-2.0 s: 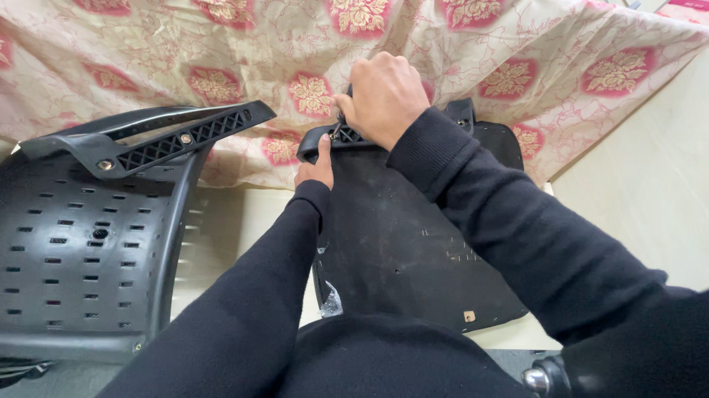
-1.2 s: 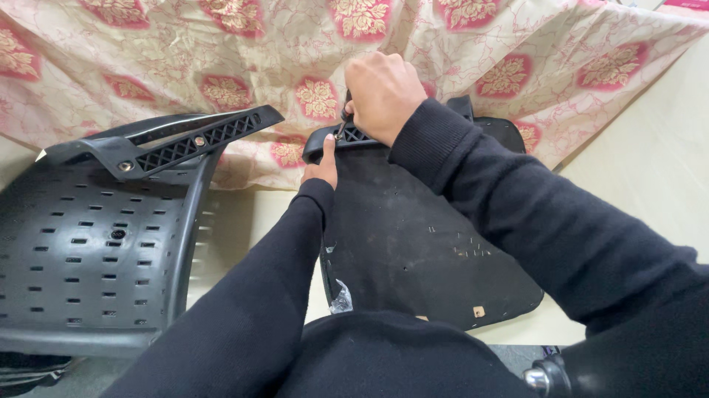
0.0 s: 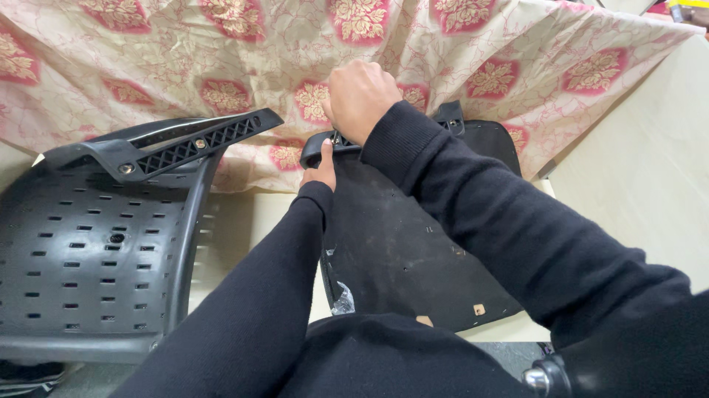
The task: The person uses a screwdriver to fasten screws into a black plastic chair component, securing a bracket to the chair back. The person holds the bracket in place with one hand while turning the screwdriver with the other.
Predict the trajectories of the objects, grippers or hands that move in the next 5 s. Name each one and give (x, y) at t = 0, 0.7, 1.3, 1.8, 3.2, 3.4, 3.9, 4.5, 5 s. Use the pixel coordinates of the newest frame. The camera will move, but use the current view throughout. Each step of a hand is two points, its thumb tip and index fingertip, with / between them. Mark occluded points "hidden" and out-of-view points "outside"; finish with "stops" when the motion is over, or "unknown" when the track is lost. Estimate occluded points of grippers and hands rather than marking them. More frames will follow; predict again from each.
red and black screwdriver: (336, 128) (341, 114) (335, 108) (332, 124) (337, 116) (338, 112) (328, 130) (324, 113) (331, 107)
black plastic lattice armrest bracket: (357, 145) (373, 140) (373, 136) (363, 140) (371, 139) (375, 139) (362, 144) (363, 140) (376, 136)
right hand: (329, 99)/(346, 98) (350, 100)/(367, 96) (343, 96)/(334, 85) (323, 89)/(344, 88) (341, 99)/(346, 79) (343, 104)/(337, 84) (332, 101)/(339, 94) (321, 94)/(318, 72) (335, 95)/(337, 81)

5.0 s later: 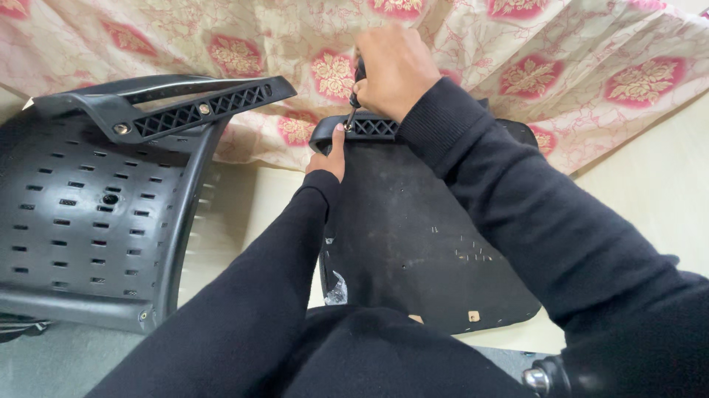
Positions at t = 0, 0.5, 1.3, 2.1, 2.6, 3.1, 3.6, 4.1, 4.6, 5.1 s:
red and black screwdriver: (357, 93) (351, 97) (360, 97) (356, 102) (358, 98) (354, 97) (343, 82) (346, 84) (346, 81) (355, 85)
black plastic lattice armrest bracket: (393, 128) (386, 130) (406, 129) (396, 128) (402, 128) (400, 135) (424, 126) (417, 123) stops
right hand: (362, 80)/(366, 65) (354, 80)/(367, 63) (363, 96)/(373, 74) (366, 85)/(386, 77) (370, 94)/(360, 72) (353, 102)/(365, 83) (328, 87)/(343, 66) (347, 95)/(332, 36) (338, 85)/(341, 44) (357, 90)/(347, 42)

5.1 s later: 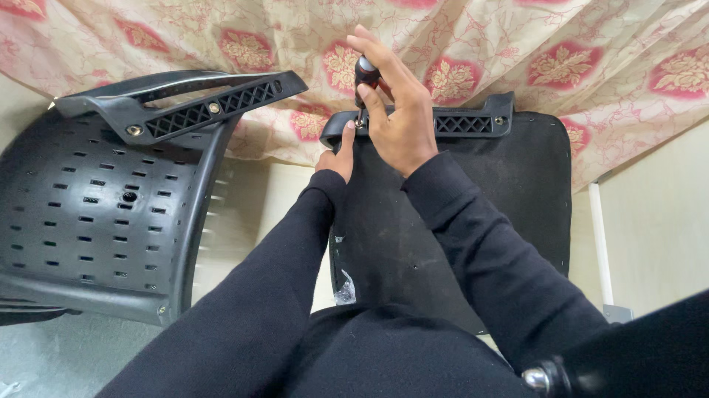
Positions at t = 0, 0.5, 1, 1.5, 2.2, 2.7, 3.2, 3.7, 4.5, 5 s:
red and black screwdriver: (364, 86) (367, 88) (349, 79) (360, 80) (353, 81) (366, 84) (445, 133) (446, 205) (445, 229) (444, 232)
black plastic lattice armrest bracket: (436, 123) (401, 124) (429, 124) (408, 127) (419, 127) (385, 131) (434, 133) stops
metal screw: (359, 124) (358, 124) (359, 124) (359, 123) (358, 123) (356, 126) (375, 134) stops
left hand: (351, 126)/(330, 155) (350, 126)/(329, 156) (350, 127)/(330, 155) (351, 126)/(332, 155) (350, 126)/(329, 155) (348, 132)/(330, 160) (340, 186)/(330, 211) (338, 253)/(330, 224) (337, 255)/(329, 226) (347, 240)/(345, 218)
right hand: (367, 90)/(355, 39) (369, 84)/(358, 42) (336, 76)/(349, 31) (367, 70)/(343, 24) (355, 82)/(364, 56) (355, 83)/(378, 67) (466, 151)/(454, 148) (419, 229)/(421, 216) (423, 249)/(425, 242) (429, 248)/(426, 245)

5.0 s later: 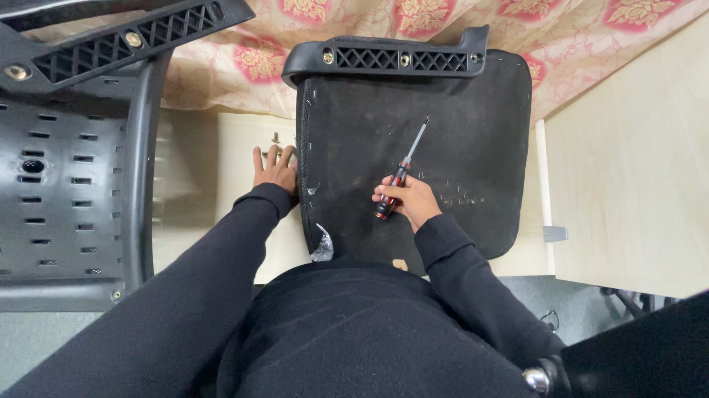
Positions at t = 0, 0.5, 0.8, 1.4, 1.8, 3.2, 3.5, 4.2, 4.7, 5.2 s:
red and black screwdriver: (403, 168) (403, 167) (403, 164) (403, 164) (405, 164) (451, 129) (478, 134) (483, 153) (480, 153) (518, 127)
black plastic lattice armrest bracket: (394, 59) (394, 59) (394, 59) (394, 59) (394, 59) (394, 59) (394, 59) (422, 60) (422, 57) (437, 55)
metal screw: hidden hidden hidden hidden hidden (414, 128) (438, 130) (444, 143) (442, 139) (480, 106)
left hand: (300, 182)/(297, 157) (303, 169)/(302, 150) (310, 172)/(318, 144) (311, 172)/(318, 147) (306, 156)/(309, 144) (406, 123)/(408, 121) (437, 125)/(436, 110) (476, 73)/(433, 44) (477, 71)/(436, 24) (489, 70)/(446, 30)
right hand: (387, 185)/(385, 182) (386, 186)/(386, 181) (386, 185)/(386, 180) (387, 184)/(386, 181) (386, 183)/(386, 182) (427, 130)/(416, 129) (449, 136)/(443, 130) (457, 148)/(450, 144) (454, 145)/(447, 141) (492, 115)/(488, 110)

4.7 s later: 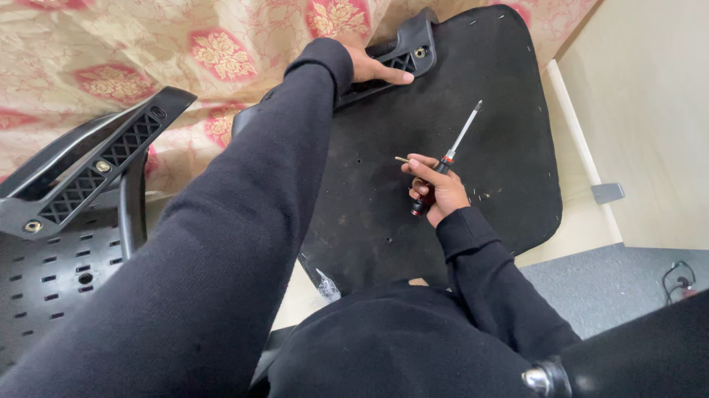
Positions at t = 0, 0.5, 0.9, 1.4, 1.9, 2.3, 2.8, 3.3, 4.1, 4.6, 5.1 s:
red and black screwdriver: (448, 159) (471, 124) (469, 122) (472, 120) (494, 86) (490, 46) (476, 20) (468, 12) stops
black plastic lattice armrest bracket: (359, 86) (368, 82) (364, 76) (362, 75) (357, 73) (355, 77) (362, 76) (358, 77) (356, 75) stops
metal screw: (403, 159) (420, 119) (421, 117) (425, 117) (444, 80) (436, 46) (429, 46) hidden hidden (430, 39) (429, 36)
left hand: (407, 84)/(361, 50) (415, 81)/(365, 56) (410, 82)/(364, 60) (406, 84)/(362, 51) (396, 84)/(371, 46) (406, 93)/(363, 49) (406, 93)/(364, 44) (411, 93)/(366, 46) (428, 71)/(365, 39) stops
right hand: (415, 162)/(411, 157) (436, 123)/(434, 117) (435, 119)/(431, 113) (438, 118)/(433, 114) (456, 85)/(454, 79) (447, 51)/(446, 46) (433, 43)/(437, 42) (435, 38)/(451, 28) (435, 36)/(443, 37) (433, 34)/(445, 34) (434, 31)/(441, 32)

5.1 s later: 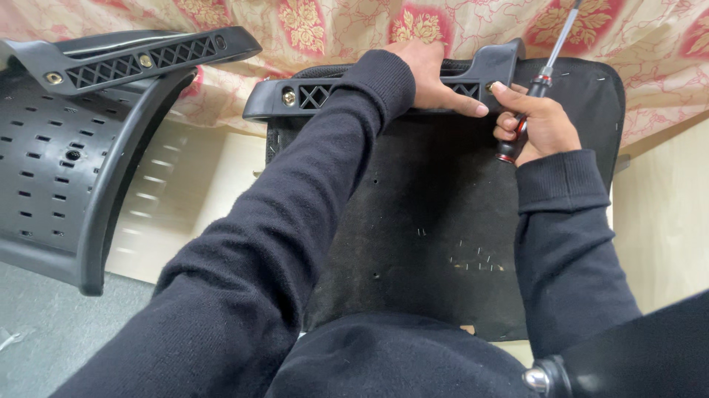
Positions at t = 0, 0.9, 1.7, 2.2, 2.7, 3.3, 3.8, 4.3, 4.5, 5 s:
red and black screwdriver: (544, 76) (520, 84) (527, 78) (518, 83) (521, 80) (512, 87) (523, 68) (511, 84) (519, 74) (536, 67)
black plastic lattice armrest bracket: (408, 94) (406, 93) (409, 87) (406, 87) (385, 86) (383, 89) (381, 88) (381, 89) (383, 88) (398, 94)
left hand: (478, 118)/(427, 64) (436, 122)/(421, 76) (442, 114)/(422, 67) (440, 116)/(418, 78) (446, 99)/(456, 61) (451, 103)/(450, 72) (447, 99)/(450, 69) (452, 103)/(449, 72) (449, 99)/(452, 72) (482, 66)/(464, 58)
right hand: (499, 86)/(506, 90) (483, 122)/(495, 97) (487, 88)/(498, 89) (491, 118)/(487, 91) (492, 105)/(499, 91) (481, 114)/(481, 103) (483, 80)/(493, 88) (480, 84)/(480, 96) (485, 85)/(495, 92) (489, 84)/(498, 89)

